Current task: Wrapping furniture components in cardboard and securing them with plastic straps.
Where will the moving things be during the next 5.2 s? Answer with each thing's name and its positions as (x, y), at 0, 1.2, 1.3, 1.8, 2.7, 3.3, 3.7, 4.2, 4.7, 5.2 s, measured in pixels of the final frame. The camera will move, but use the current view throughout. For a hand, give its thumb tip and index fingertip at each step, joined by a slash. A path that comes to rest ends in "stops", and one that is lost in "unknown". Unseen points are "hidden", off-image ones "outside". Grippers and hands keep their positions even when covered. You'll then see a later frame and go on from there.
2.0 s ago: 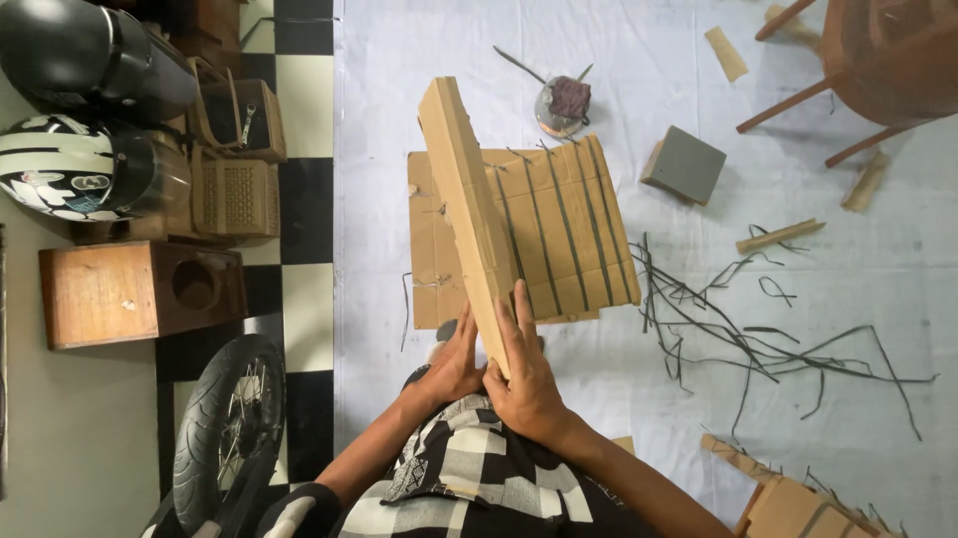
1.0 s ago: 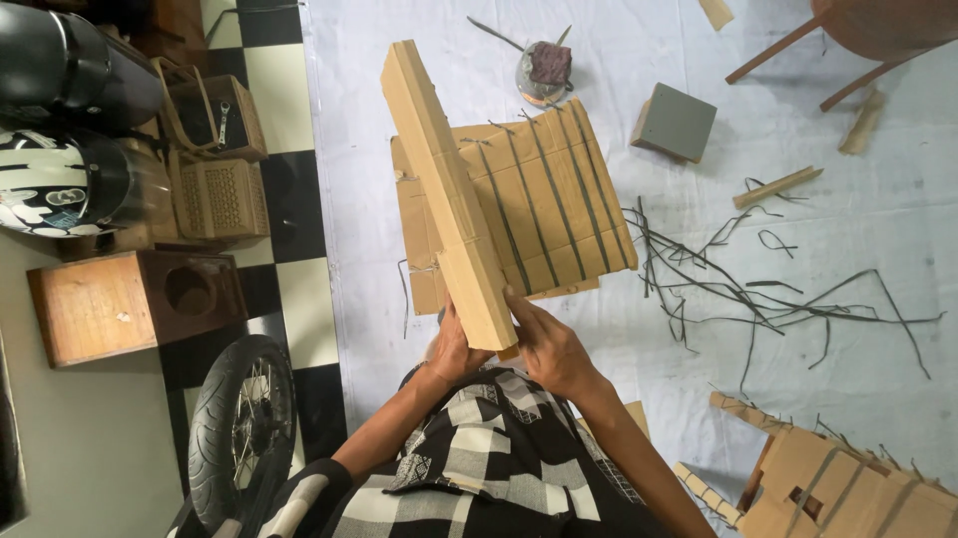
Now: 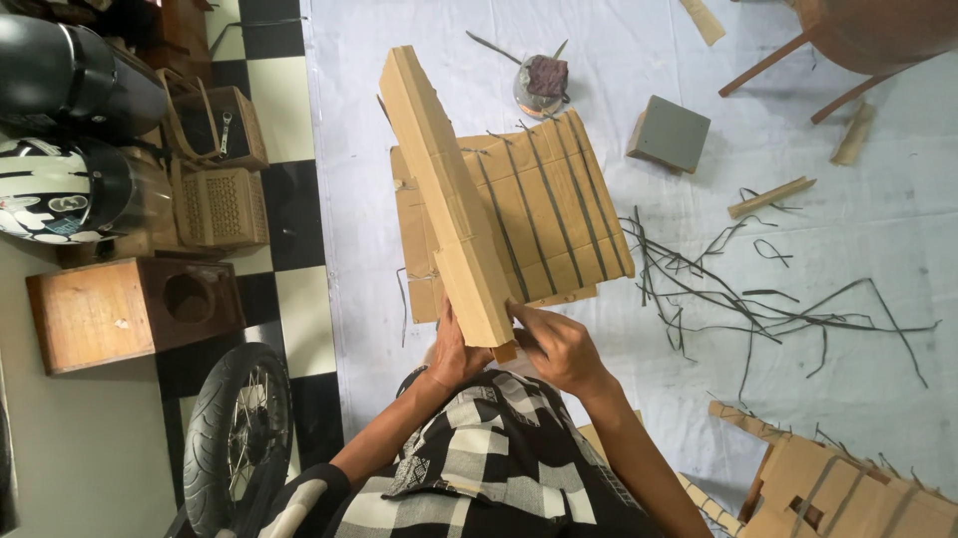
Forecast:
folded cardboard backrest cover: (445, 199) (452, 229) (450, 230) (476, 248) stops
left hand: (510, 346)/(459, 279) (486, 348)/(470, 305) (482, 347)/(467, 309) (462, 351)/(453, 331) (496, 385)/(488, 371) (567, 414)/(555, 402) (599, 410)/(588, 400) (666, 373)/(654, 363) (691, 353)/(676, 347) (756, 365)/(717, 358)
right hand: (516, 329)/(510, 307) (498, 356)/(506, 308) (498, 355)/(509, 306) (529, 363)/(542, 325) (596, 476)/(598, 467) outside (616, 534)/(611, 526) (722, 520)/(711, 514) (714, 478)/(703, 470) (848, 435)/(843, 430)

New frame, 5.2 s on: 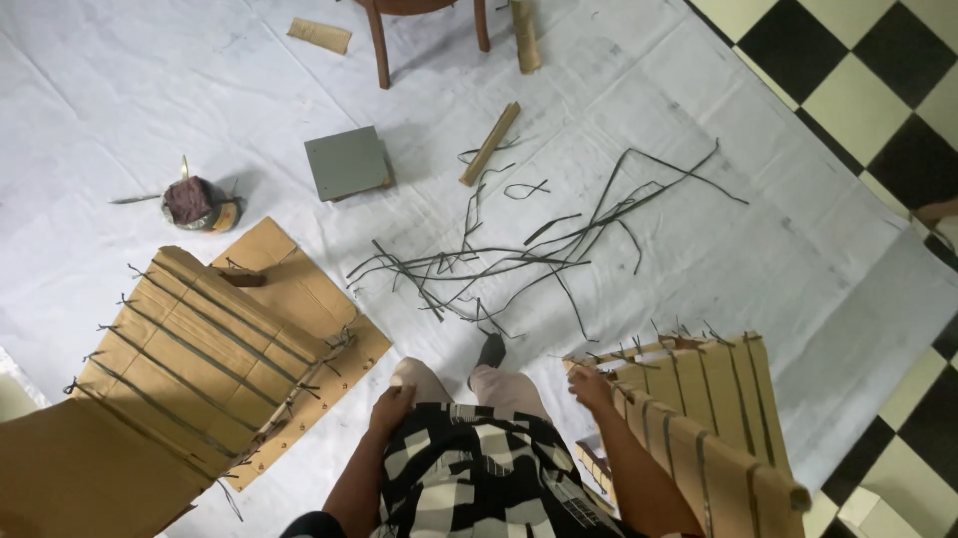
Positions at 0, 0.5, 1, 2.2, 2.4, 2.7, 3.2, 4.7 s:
dark plastic strap: hidden hidden hidden (437, 336) (410, 340) (369, 350) (382, 431) outside
left hand: (417, 389)/(403, 392) (442, 403)/(426, 399) (426, 315)/(422, 310) (432, 343)/(433, 345) (393, 352)/(394, 355) (329, 372)/(332, 374) (337, 466)/(341, 462) outside
right hand: (568, 380)/(572, 372) (531, 350)/(529, 350) (495, 304)/(496, 299) (437, 331)/(440, 330) (424, 335)/(427, 335) (413, 339)/(422, 343) (426, 411)/(435, 410) outside

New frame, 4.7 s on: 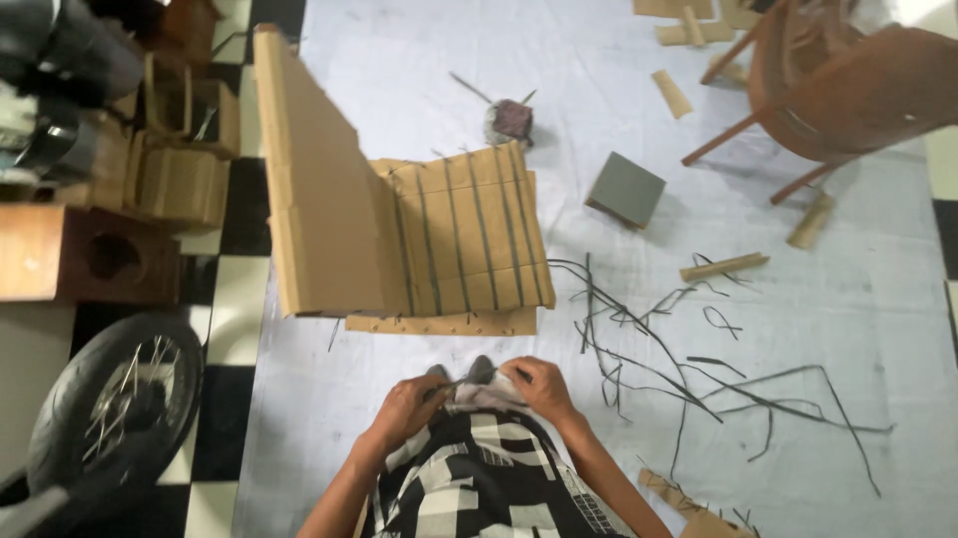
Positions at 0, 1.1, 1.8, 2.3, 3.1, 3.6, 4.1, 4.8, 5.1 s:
dark plastic strap: (472, 381) (212, 45) (273, 23) (281, 59) (300, 137) (310, 213) (316, 265) (316, 297) (307, 319)
left hand: (444, 398)/(447, 392) (196, 84)/(217, 80) (263, 75)/(273, 75) (264, 94)/(271, 88) (275, 189)/(280, 174) (275, 286)/(281, 281) (302, 328)/(308, 332) (319, 347)/(318, 352) (321, 349)/(321, 352)
right hand: (503, 374)/(503, 370) (279, 104)/(280, 118) (306, 61)/(314, 86) (285, 85)/(291, 97) (311, 210)/(308, 204) (319, 311)/(314, 299) (318, 360)/(315, 343) (318, 398)/(321, 395) (302, 354)/(305, 346)

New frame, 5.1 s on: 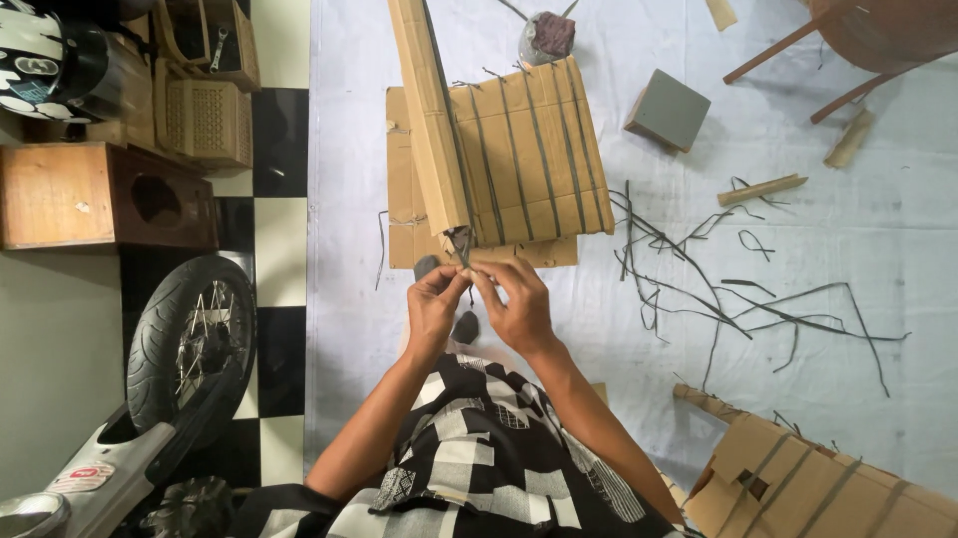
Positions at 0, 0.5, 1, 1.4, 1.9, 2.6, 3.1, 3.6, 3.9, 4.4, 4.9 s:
dark plastic strap: (463, 239) (458, 241) (460, 241) (458, 240) (455, 242) (456, 246) (455, 256) (450, 241) (450, 238) (443, 239) (451, 248)
left hand: (472, 270)/(470, 273) (456, 283)/(463, 272) (454, 280)/(457, 291) (436, 249)/(451, 252) (428, 236)/(455, 232) (459, 299)/(444, 313) (376, 244)/(393, 274) (341, 199)/(359, 228) (335, 180)/(352, 213) (373, 231)/(394, 243) (451, 287)/(470, 300)
right hand: (470, 272)/(471, 264) (458, 258)/(460, 260) (470, 267)/(457, 260) (462, 265)/(461, 268) (467, 256)/(468, 265) (468, 267)/(469, 272) (465, 268)/(463, 265) (486, 248)/(478, 244) (494, 243)/(483, 239) (487, 250)/(473, 245) (450, 269)/(443, 252)

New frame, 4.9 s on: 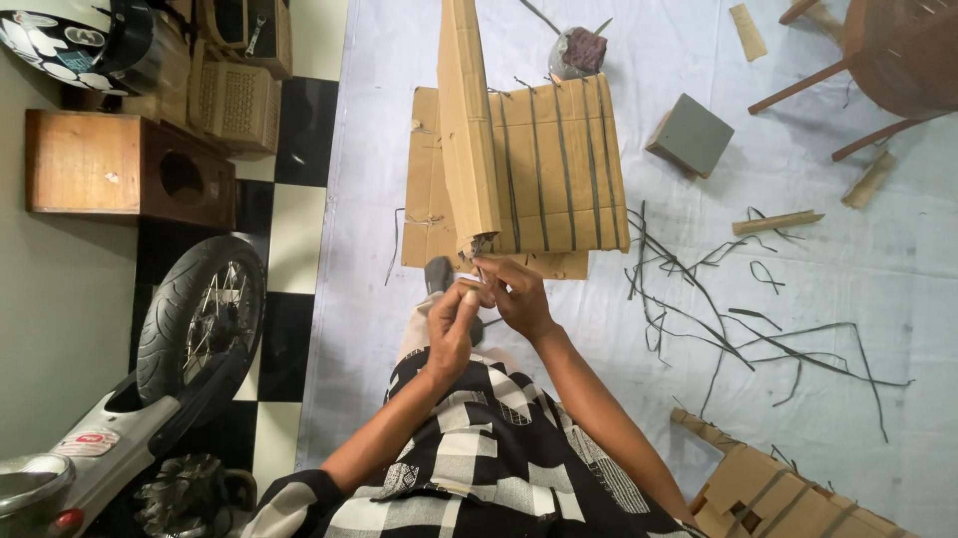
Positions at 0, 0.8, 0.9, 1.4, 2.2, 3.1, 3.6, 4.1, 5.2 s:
dark plastic strap: (479, 254) (486, 252) (487, 249) (487, 245) (482, 247) (485, 246) (475, 127) stops
left hand: (478, 292)/(494, 306) (485, 257)/(479, 259) (487, 257)/(484, 258) (469, 263)/(480, 262) (458, 241)/(457, 255) (493, 249)/(460, 195) (508, 243)/(499, 223) (493, 261)/(497, 248) (529, 324)/(519, 315)
right hand: (477, 274)/(472, 257) (485, 266)/(475, 271) (490, 262)/(476, 272) (488, 266)/(475, 271) (494, 259)/(492, 258) (488, 265)/(484, 269) (486, 274)/(484, 272) (521, 309)/(524, 308) (598, 445)/(594, 444)

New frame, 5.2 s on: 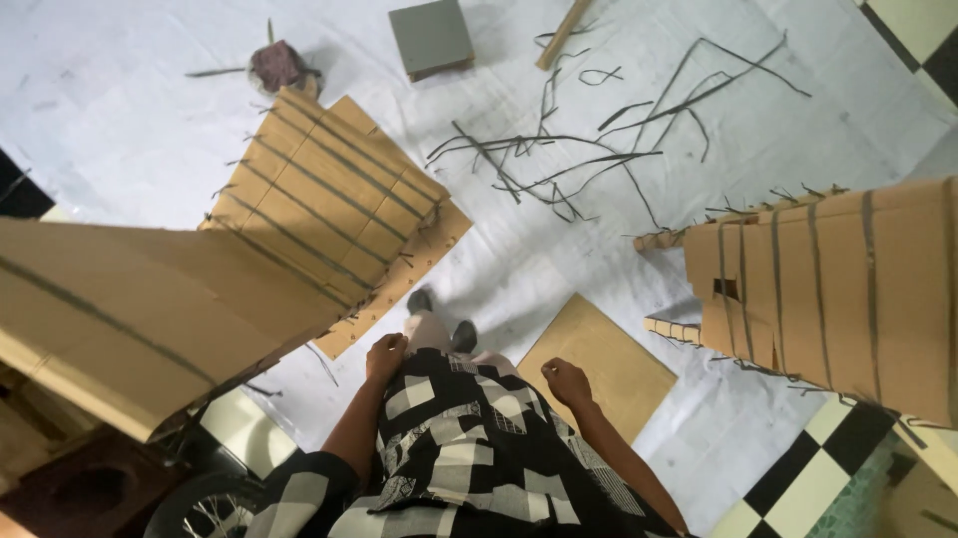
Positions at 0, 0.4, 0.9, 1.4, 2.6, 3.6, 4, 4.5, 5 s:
bunch of long dark plastic straps: (599, 142) (599, 142) (599, 142) (599, 142) (599, 142) (603, 136) (586, 125) (563, 150) (572, 170)
left hand: (408, 337)/(401, 333) (442, 300)/(436, 299) (480, 211)/(473, 212) (505, 201)/(495, 205) (548, 171)/(544, 169) (556, 162)/(554, 156) (561, 156)/(557, 152) (552, 131)/(554, 132) (551, 131)/(557, 134)
right hand: (542, 369)/(544, 367) (546, 363)/(547, 364) (592, 286)/(590, 289) (627, 252)/(622, 257) (595, 142)/(594, 139) (606, 139)/(603, 131) (586, 129)/(588, 123) (555, 153)/(557, 152) (605, 148)/(607, 149)

